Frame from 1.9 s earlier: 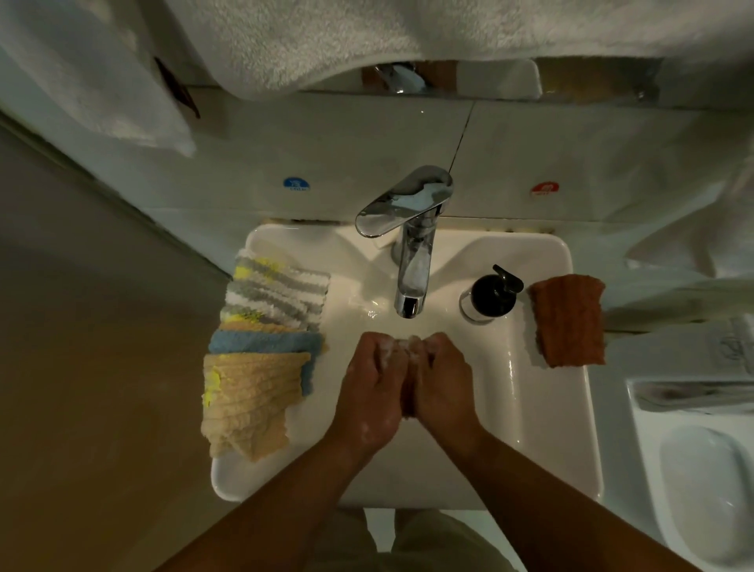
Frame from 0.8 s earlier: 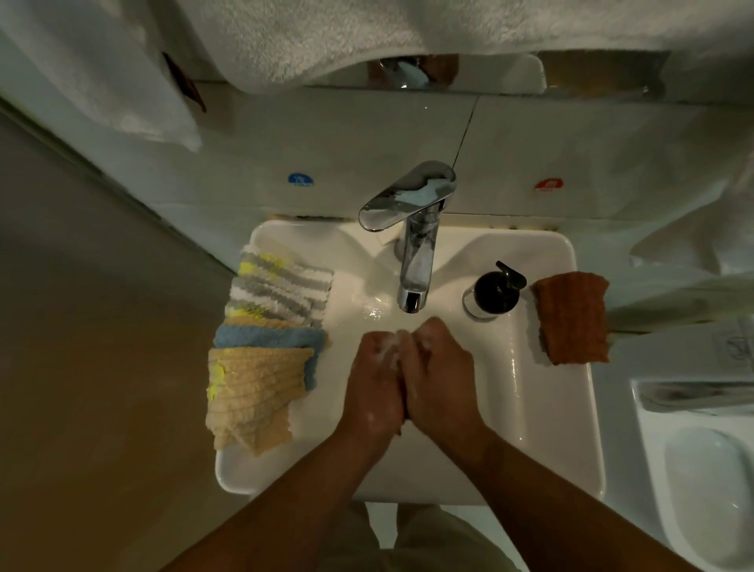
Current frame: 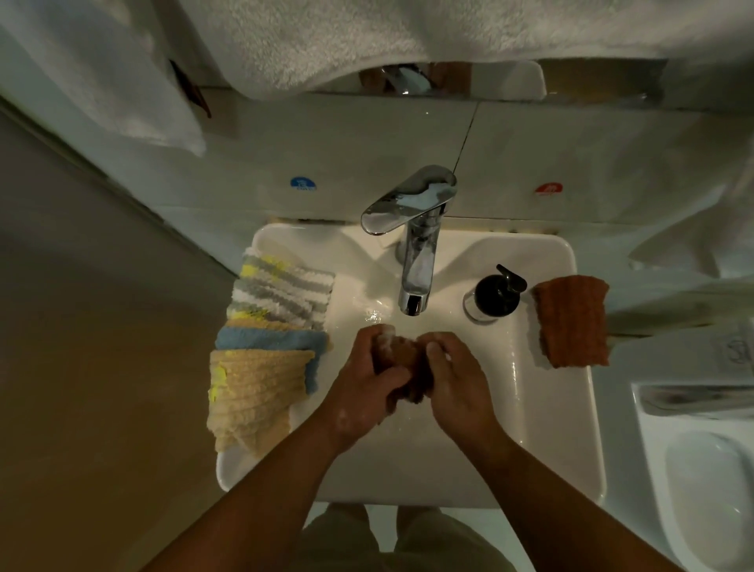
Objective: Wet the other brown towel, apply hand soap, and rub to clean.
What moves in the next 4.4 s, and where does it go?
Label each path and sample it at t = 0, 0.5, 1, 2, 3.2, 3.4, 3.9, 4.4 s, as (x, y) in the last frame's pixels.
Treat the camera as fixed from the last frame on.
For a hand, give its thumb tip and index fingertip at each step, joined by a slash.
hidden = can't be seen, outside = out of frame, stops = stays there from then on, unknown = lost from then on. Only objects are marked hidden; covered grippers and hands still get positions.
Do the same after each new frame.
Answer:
small brown towel: (406, 363) (401, 368) (415, 359) (417, 401) (411, 393) (419, 394) (407, 394) (389, 399)
left hand: (406, 372)/(397, 331) (373, 363)/(381, 345) (389, 347)/(396, 352) (423, 353)/(420, 369) (408, 354)/(416, 374) (421, 357)/(425, 375) (405, 349)/(410, 365) (390, 348)/(394, 360)
right hand: (429, 341)/(415, 345) (436, 347)/(422, 348) (446, 330)/(435, 339) (414, 342)/(414, 365) (409, 328)/(414, 355) (418, 340)/(419, 366) (403, 346)/(399, 372) (390, 358)/(385, 371)

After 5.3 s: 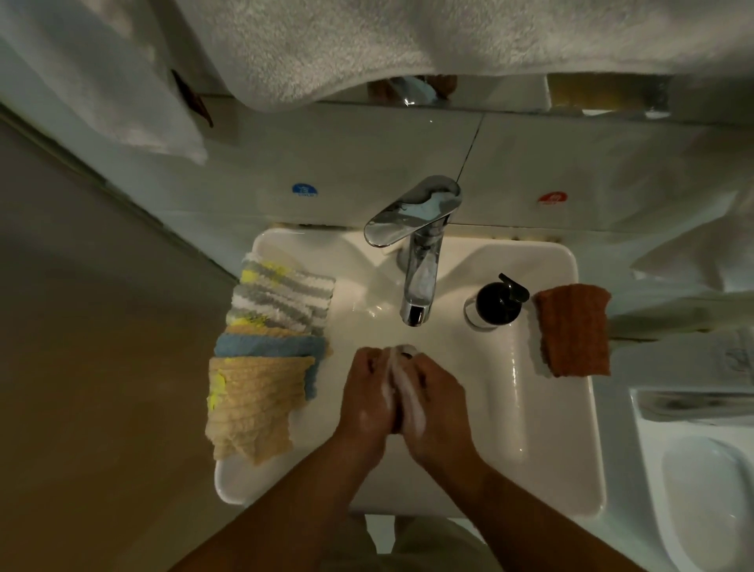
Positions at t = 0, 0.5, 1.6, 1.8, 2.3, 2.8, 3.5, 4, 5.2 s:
small brown towel: (397, 407) (408, 386) (415, 388) (396, 401) (392, 418) (394, 416) (401, 406) (403, 390) (328, 320)
left hand: (395, 351)/(400, 361) (393, 394)/(377, 389) (406, 361)/(403, 378) (385, 342)/(384, 360) (381, 349)/(380, 366) (373, 359)/(375, 360) (402, 370)/(398, 367) (405, 361)/(398, 367) (305, 275)/(318, 272)
right hand: (398, 363)/(391, 378) (431, 349)/(438, 361) (422, 349)/(407, 355) (395, 365)/(394, 373) (392, 377)/(382, 391) (386, 373)/(392, 371) (387, 377)/(388, 378) (391, 371)/(392, 371) (336, 264)/(332, 262)

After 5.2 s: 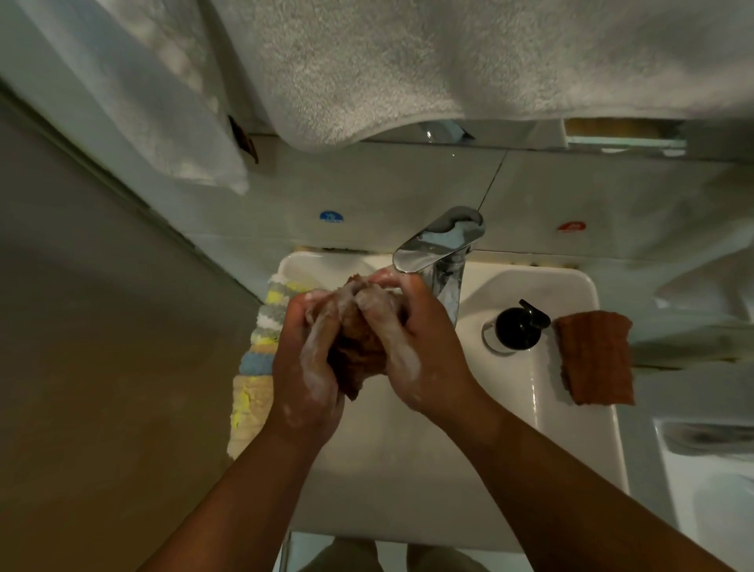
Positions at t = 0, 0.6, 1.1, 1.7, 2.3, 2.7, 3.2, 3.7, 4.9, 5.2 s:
small brown towel: (356, 342) (364, 324) (398, 409) (441, 416) (414, 385) (433, 398) (413, 372) (417, 411) (415, 404) (407, 399)
left hand: (335, 299)/(345, 295) (342, 285)/(355, 288) (392, 379)/(392, 376) (434, 389)/(436, 392) (409, 359)/(412, 366) (434, 355)/(429, 366) (397, 365)/(408, 370) (407, 367)/(410, 371) (390, 382)/(402, 367) (375, 377)/(381, 367)
right hand: (365, 289)/(360, 287) (377, 267)/(362, 267) (416, 379)/(407, 393) (455, 378)/(441, 382) (410, 356)/(410, 371) (444, 347)/(434, 365) (402, 367)/(406, 384) (418, 373)/(411, 368) (435, 367)/(425, 376) (447, 364)/(450, 380)

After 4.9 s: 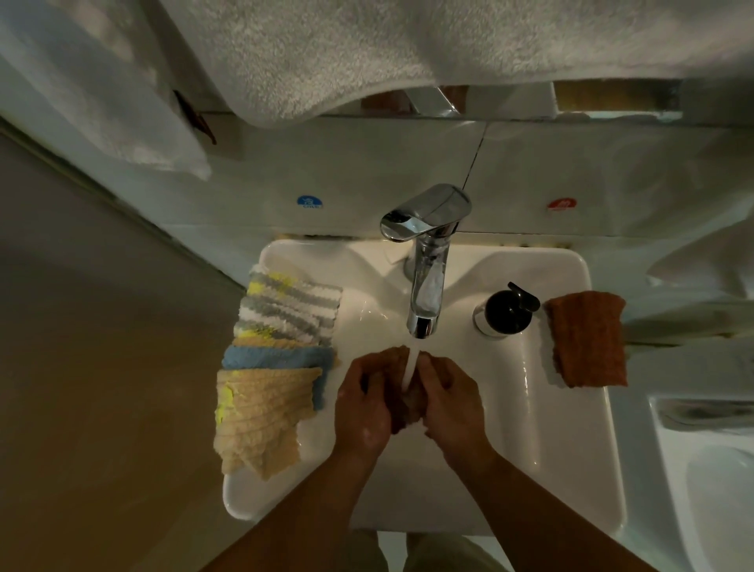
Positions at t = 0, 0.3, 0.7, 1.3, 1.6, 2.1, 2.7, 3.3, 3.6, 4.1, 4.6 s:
small brown towel: (404, 393) (396, 387) (411, 412) (406, 389) (398, 405) (399, 408) (390, 407) (393, 398) (411, 406) (409, 400) (407, 394)
left hand: (378, 371)/(390, 356) (363, 366)/(369, 356) (405, 358)/(414, 368) (387, 369)/(392, 363) (389, 357)/(396, 359) (388, 360)/(394, 363) (382, 356)/(380, 353) (382, 361)/(394, 369) (408, 360)/(407, 365) (401, 353)/(403, 353) (383, 360)/(389, 365)
right hand: (423, 354)/(414, 364) (436, 351)/(439, 366) (416, 357)/(399, 363) (431, 351)/(426, 351) (396, 359)/(390, 389) (399, 359)/(396, 372) (388, 370)/(390, 369) (388, 369)/(388, 379) (415, 364)/(410, 374) (414, 364)/(410, 377) (430, 346)/(431, 357)

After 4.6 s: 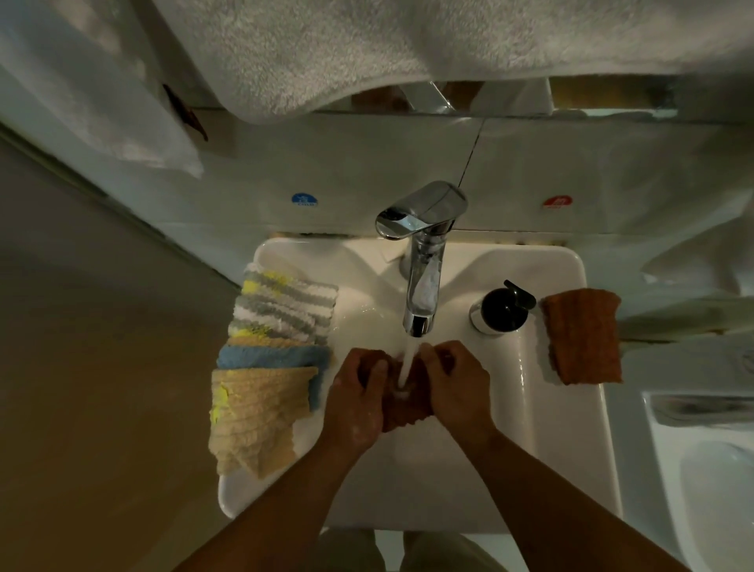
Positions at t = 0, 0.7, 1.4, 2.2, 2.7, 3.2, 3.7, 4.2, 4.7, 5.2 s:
small brown towel: (404, 393) (400, 408) (407, 384) (407, 396) (399, 392) (395, 350) (408, 392) (412, 396) (405, 384) (405, 397)
left hand: (380, 359)/(386, 364) (387, 369)/(391, 366) (382, 374)/(391, 367) (388, 365)/(384, 349) (383, 358)/(393, 362) (395, 352)/(404, 360) (397, 353)/(403, 364) (402, 353)/(404, 366) (403, 367)/(392, 341) (404, 361)/(408, 359)
right hand: (427, 344)/(428, 355) (418, 379)/(412, 372) (433, 351)/(421, 352) (420, 357)/(415, 355) (385, 352)/(392, 373) (392, 353)/(389, 357) (403, 355)/(403, 367) (409, 341)/(408, 360) (422, 339)/(405, 360) (407, 353)/(403, 363)

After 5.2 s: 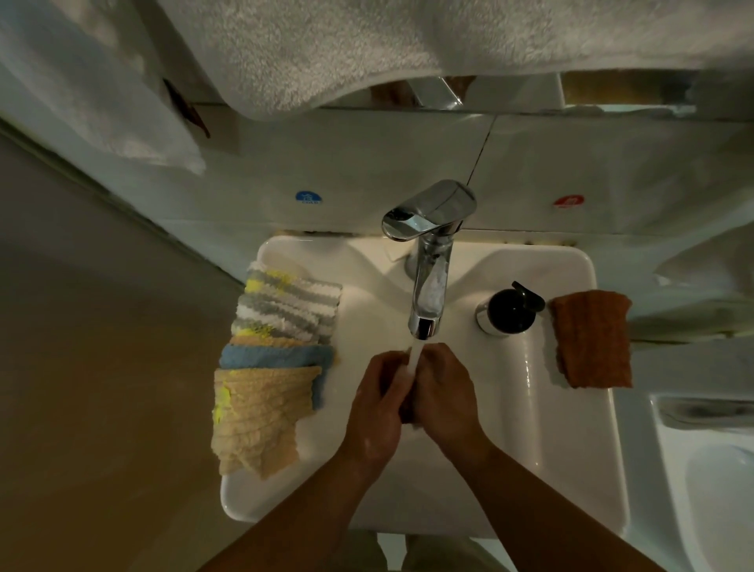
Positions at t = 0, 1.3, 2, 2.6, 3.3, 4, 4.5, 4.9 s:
small brown towel: (409, 399) (406, 386) (407, 402) (404, 409) (403, 381) (404, 397) (406, 400) (410, 403)
left hand: (409, 362)/(412, 360) (395, 381)/(394, 346) (390, 357)/(402, 366) (395, 362)/(394, 360) (392, 360)/(399, 368) (368, 366)/(371, 378) (399, 367)/(402, 362) (403, 374)/(404, 363)
right hand: (412, 354)/(408, 364) (410, 378)/(406, 360) (408, 369)/(398, 358) (412, 365)/(406, 354) (403, 362)/(396, 357) (431, 353)/(431, 355) (419, 359)/(410, 354) (411, 367)/(417, 363)

